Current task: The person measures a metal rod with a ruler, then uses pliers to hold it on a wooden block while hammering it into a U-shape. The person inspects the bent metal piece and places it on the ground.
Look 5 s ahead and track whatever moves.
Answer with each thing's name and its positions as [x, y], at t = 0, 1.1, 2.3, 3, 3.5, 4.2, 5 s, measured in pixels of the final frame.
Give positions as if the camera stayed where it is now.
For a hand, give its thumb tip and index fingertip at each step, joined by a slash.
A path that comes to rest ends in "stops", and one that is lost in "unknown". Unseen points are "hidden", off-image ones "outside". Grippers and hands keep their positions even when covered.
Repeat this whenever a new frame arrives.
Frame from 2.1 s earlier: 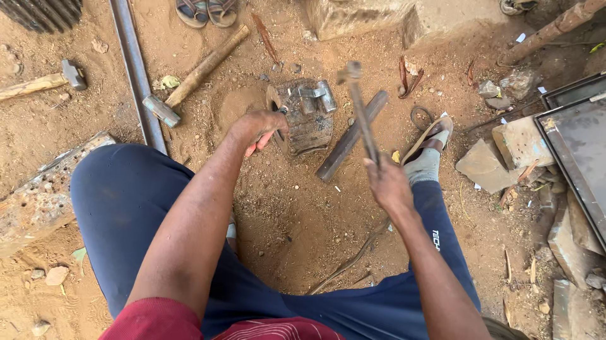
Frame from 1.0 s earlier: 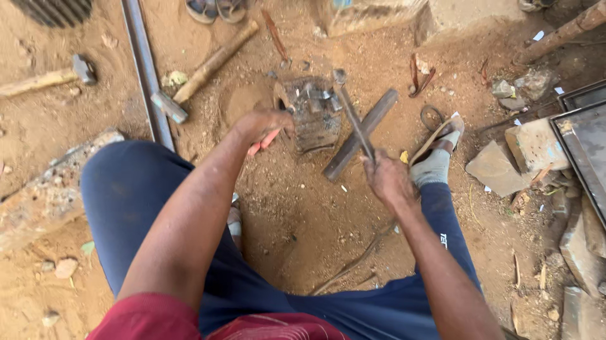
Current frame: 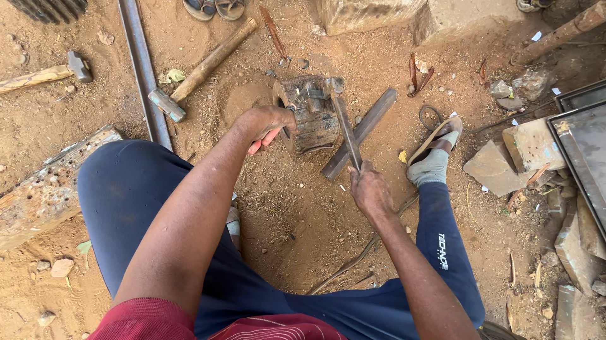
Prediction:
metal-handled hammer: [346, 127] [347, 118] [368, 125] [350, 125] [346, 127] [357, 121] [351, 123]
left hand: [292, 130]/[273, 143] [297, 125]/[273, 135] [291, 145]/[287, 144] [290, 144]/[290, 142] [289, 150]/[287, 148] [281, 138]/[279, 134] [288, 146]/[281, 120]
right hand: [352, 171]/[364, 168] [355, 157]/[365, 160] [368, 175]/[374, 168] [357, 165]/[364, 163] [354, 168]/[363, 167] [364, 164]/[370, 163] [355, 164]/[365, 160]

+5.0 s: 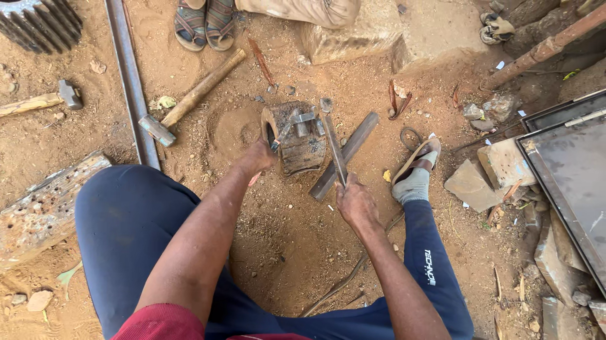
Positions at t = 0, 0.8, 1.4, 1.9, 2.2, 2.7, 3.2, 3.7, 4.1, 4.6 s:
metal-handled hammer: [335, 146] [333, 149] [335, 149] [337, 145] [376, 142] [334, 145] [338, 145] [339, 146] [339, 146] [330, 143]
bent flat metal strip: [304, 117] [303, 119] [304, 118] [292, 105] [307, 118] [302, 118] [306, 117] [306, 118] [306, 119] [302, 113]
left hand: [275, 169]/[268, 144] [272, 158]/[268, 163] [268, 162]/[266, 160] [267, 154]/[267, 160] [275, 164]/[271, 159] [268, 161]/[269, 157] [259, 165]/[261, 153] [273, 162]/[263, 142] [273, 160]/[266, 145] [275, 164]/[264, 148]
right hand: [340, 185]/[350, 181] [338, 186]/[349, 180] [335, 187]/[346, 183] [334, 187]/[338, 184] [360, 187]/[368, 178] [343, 190]/[347, 162] [346, 189]/[349, 162] [347, 187]/[355, 160] [344, 188]/[352, 160] [347, 187]/[351, 165]

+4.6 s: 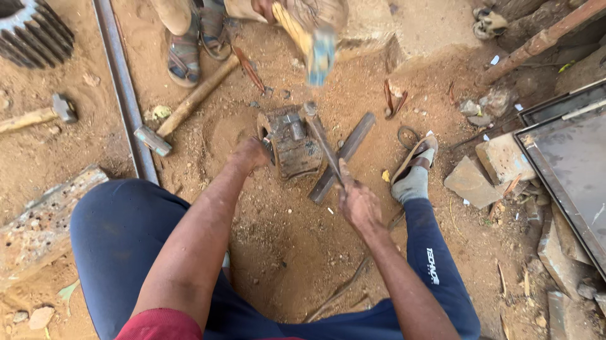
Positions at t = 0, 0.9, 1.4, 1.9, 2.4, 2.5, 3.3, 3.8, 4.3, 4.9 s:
metal-handled hammer: [325, 146] [354, 158] [337, 151] [343, 150] [342, 150] [351, 157] [346, 251] stops
pink-handled pliers: [266, 144] [267, 145] [274, 145] [275, 144] [265, 151] [275, 155] [326, 176] [303, 214] [319, 186] [323, 180]
bent flat metal strip: [296, 117] [305, 119] [304, 123] [304, 123] [301, 123] [304, 123] [385, 137] [415, 154] [421, 186] [377, 178]
left hand: [271, 169]/[260, 153] [265, 152]/[264, 158] [277, 177]/[268, 160] [279, 176]/[273, 156] [271, 162]/[273, 165] [278, 160]/[281, 166] [330, 184]/[328, 204] [318, 237]/[304, 235] [317, 203]/[315, 161] [306, 200]/[304, 164]
right hand: [345, 189]/[348, 167] [361, 203]/[367, 174] [351, 192]/[356, 167] [360, 186]/[364, 162] [359, 189]/[363, 162] [360, 197]/[367, 173] [347, 188]/[353, 174] [414, 172]/[407, 158] [436, 190]/[411, 186] [390, 183]/[376, 180]

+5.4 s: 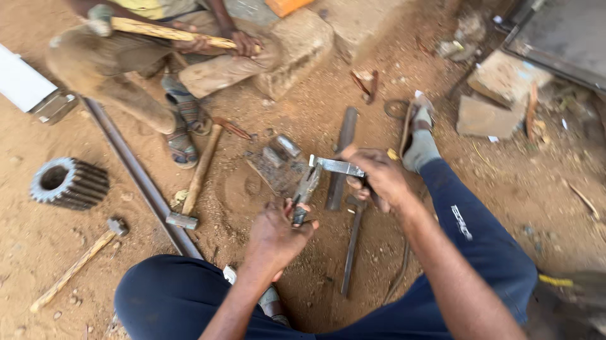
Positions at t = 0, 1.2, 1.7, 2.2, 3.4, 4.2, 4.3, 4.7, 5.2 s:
metal-handled hammer: [353, 241] hidden hidden [354, 229] [312, 153] stops
pink-handled pliers: [300, 201] hidden [281, 181] [291, 169] [287, 173] stops
bent flat metal strip: [334, 166] hidden hidden [279, 139] [274, 145] stops

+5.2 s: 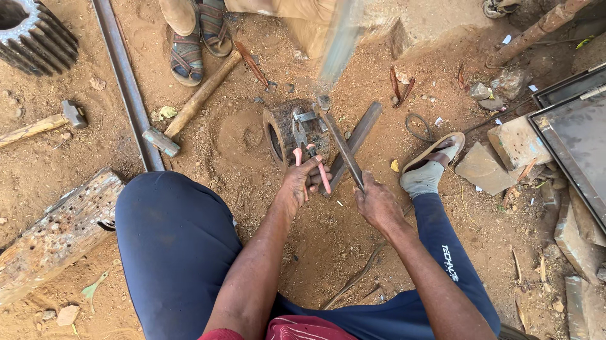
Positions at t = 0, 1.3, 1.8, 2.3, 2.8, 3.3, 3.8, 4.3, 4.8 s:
right hand: [359, 192]/[366, 180] [361, 195]/[364, 176] [355, 191]/[361, 168] [357, 192]/[363, 168] [357, 190]/[366, 164] [355, 191]/[363, 163] stops

